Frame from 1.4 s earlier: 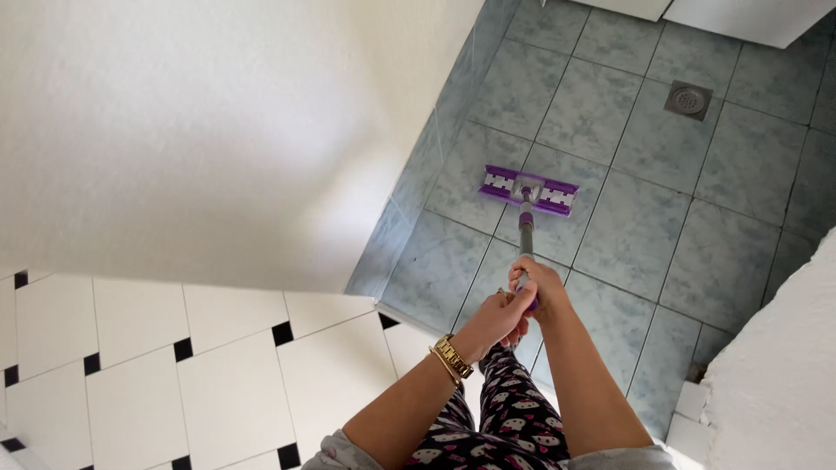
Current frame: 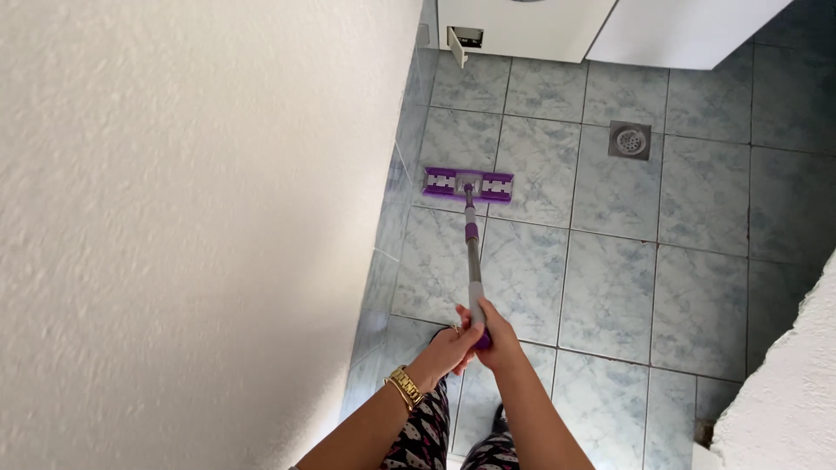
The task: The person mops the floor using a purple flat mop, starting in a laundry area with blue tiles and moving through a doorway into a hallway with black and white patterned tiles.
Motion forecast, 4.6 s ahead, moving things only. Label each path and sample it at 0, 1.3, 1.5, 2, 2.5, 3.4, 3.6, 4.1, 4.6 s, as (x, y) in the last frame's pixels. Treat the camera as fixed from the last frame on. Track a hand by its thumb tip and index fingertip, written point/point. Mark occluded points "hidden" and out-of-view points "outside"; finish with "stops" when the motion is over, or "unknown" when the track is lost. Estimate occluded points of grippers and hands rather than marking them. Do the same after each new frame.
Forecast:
purple flat mop: (470, 211) (482, 90) (483, 54) (491, 24) (510, 80) (562, 180) (572, 151) (607, 49) (612, 43)
left hand: (485, 322)/(467, 359) (497, 159)/(483, 175) (494, 116)/(479, 133) (496, 84)/(484, 102) (511, 148)/(500, 161) (560, 251)/(557, 244) (571, 216)/(560, 220) (620, 119)/(594, 119) (612, 125)/(595, 122)
right hand: (478, 297)/(467, 309) (484, 170)/(476, 180) (481, 128)/(473, 137) (483, 98)/(476, 107) (512, 152)/(505, 160) (571, 281)/(561, 291) (586, 239)/(577, 250) (606, 133)/(592, 139) (612, 126)/(603, 132)

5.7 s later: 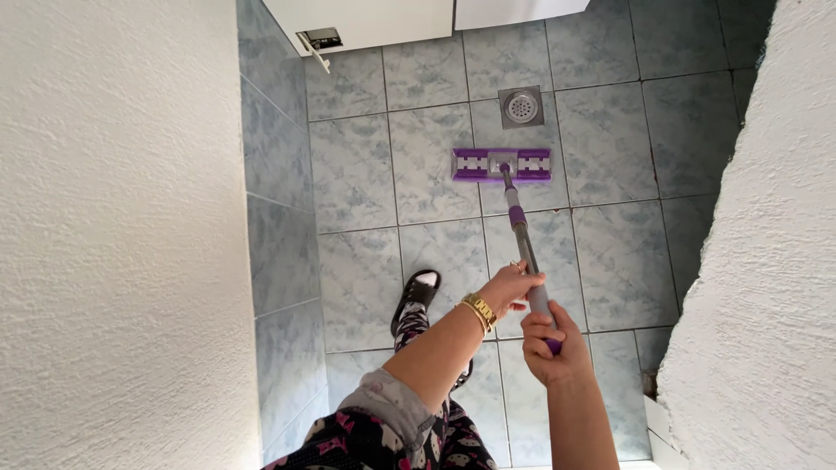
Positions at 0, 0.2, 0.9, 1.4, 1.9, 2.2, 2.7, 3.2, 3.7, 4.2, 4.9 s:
purple flat mop: (511, 195) (519, 162) (543, 6) (557, 2) (571, 106) (581, 158) (594, 136) (641, 17) outside (662, 42) (698, 55)
left hand: (546, 275)/(524, 262) (550, 239)/(527, 232) (479, 117)/(505, 139) (494, 119)/(518, 142) (566, 189)/(564, 199) (588, 247)/(566, 244) (587, 227)/(576, 224) (583, 99)/(576, 110) (509, 106)/(506, 116) (592, 102)/(589, 115) (598, 119)/(595, 126)
right hand: (553, 300)/(548, 315) (556, 260)/(550, 273) (566, 94)/(560, 102) (574, 97)/(567, 105) (585, 210)/(576, 219) (598, 267)/(589, 278) (588, 246)/(577, 251) (610, 101)/(600, 112) (659, 53)/(644, 62) (619, 135)/(609, 143) (636, 138)/(621, 140)

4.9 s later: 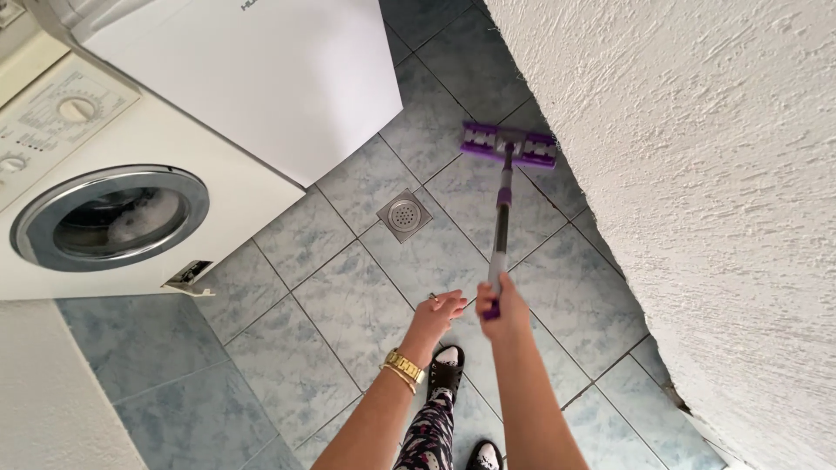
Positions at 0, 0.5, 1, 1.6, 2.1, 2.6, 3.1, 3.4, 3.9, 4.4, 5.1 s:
purple flat mop: (506, 176) (521, 149) (529, 261) (554, 442) (586, 374) (617, 309) (602, 381) (593, 463) (637, 457) (672, 430) outside
left hand: (457, 299)/(460, 293) (429, 307)/(436, 298) (478, 383)/(483, 370) outside outside/(483, 465) (417, 461)/(426, 460) outside outside outside outside outside
right hand: (504, 272)/(493, 281) (530, 230)/(517, 238) (528, 355)/(514, 364) outside (548, 455)/(534, 459) (593, 374)/(577, 376) outside outside outside outside outside

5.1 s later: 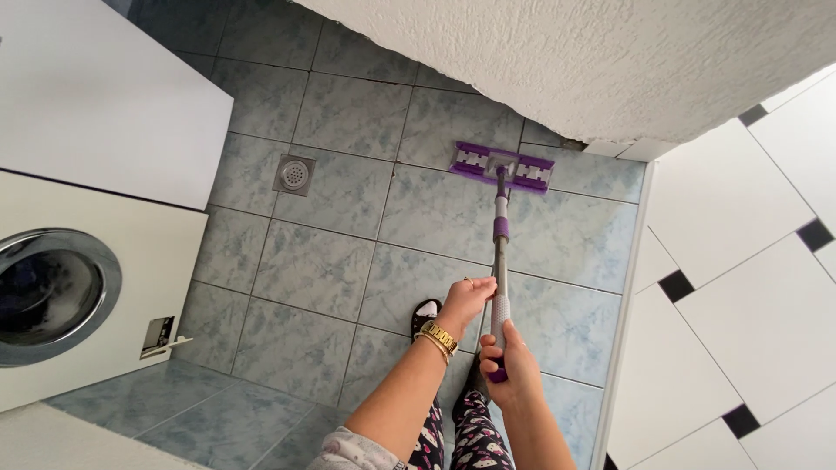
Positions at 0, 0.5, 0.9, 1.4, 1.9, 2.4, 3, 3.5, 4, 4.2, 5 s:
purple flat mop: (502, 204) (522, 152) (505, 212) (468, 217) (408, 120) (385, 79) (449, 159) (494, 218) (408, 206) (362, 197) (363, 226)
left hand: (495, 283)/(498, 281) (485, 275)/(486, 271) (518, 295)/(499, 286) (514, 301)/(509, 291) (455, 199)/(446, 199) (428, 155)/(428, 157) (526, 200)/(507, 212) (580, 238)/(570, 236) (506, 261)/(498, 255) (461, 286)/(458, 278) (441, 282)/(439, 272)
right hand: (508, 320)/(500, 327) (530, 246)/(522, 259) (529, 336)/(523, 337) (526, 334)/(520, 321) (457, 203)/(463, 203) (436, 152)/(440, 152) (558, 213)/(553, 219) (637, 255)/(622, 257) (518, 234)/(518, 237) (454, 224)/(466, 231) (462, 250)/(457, 242)

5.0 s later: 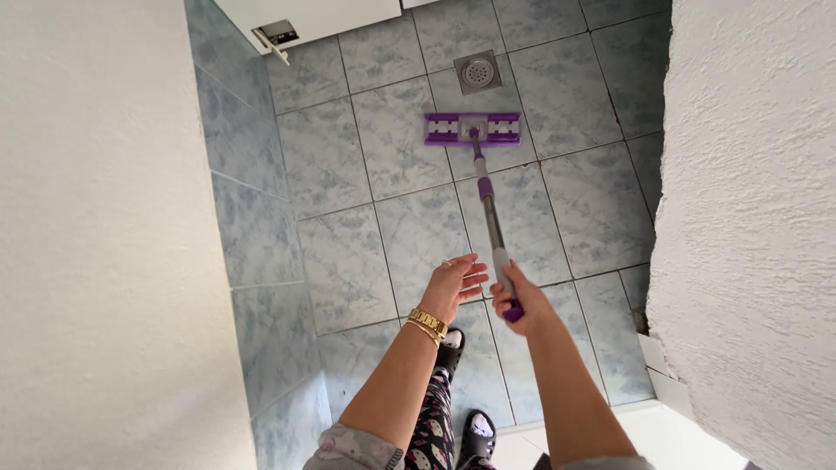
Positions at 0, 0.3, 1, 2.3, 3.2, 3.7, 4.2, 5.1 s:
purple flat mop: (481, 164) (462, 245) (410, 320) (312, 199) (362, 432) (345, 377) (328, 294) (352, 433)
left hand: (468, 263)/(475, 256) (491, 318)/(470, 313) (459, 380)/(452, 381) (353, 258)/(349, 255) outside (385, 431)/(377, 413) (381, 358)/(374, 350) outside/(394, 462)
right hand: (503, 267)/(508, 259) (503, 367)/(506, 351) (460, 453)/(459, 429) (337, 286)/(331, 299) outside outside (360, 417)/(350, 445) outside

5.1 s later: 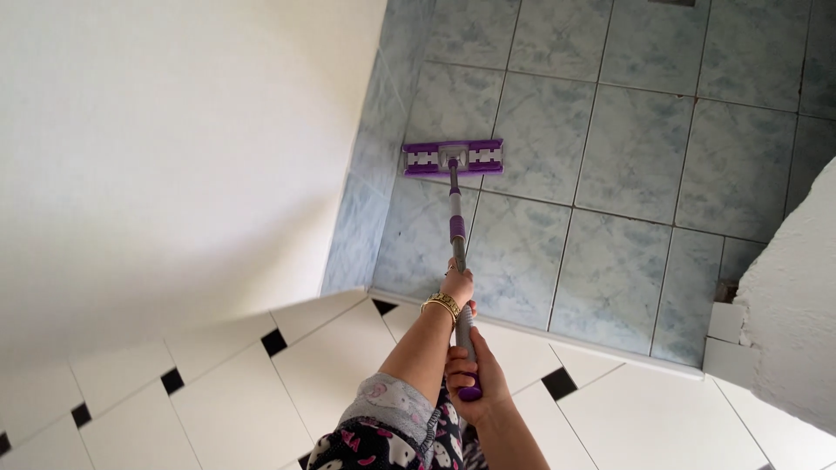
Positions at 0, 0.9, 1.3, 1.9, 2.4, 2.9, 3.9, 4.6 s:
purple flat mop: (455, 200) (439, 358) (389, 341) (491, 364) (653, 413) outside (823, 422) outside
left hand: (463, 272)/(463, 263) (505, 417)/(482, 402) (446, 402)/(425, 384) (530, 450)/(500, 414) outside outside outside outside
right hand: (474, 328)/(460, 345) outside (388, 459)/(411, 420) outside/(519, 459) outside outside outside outside

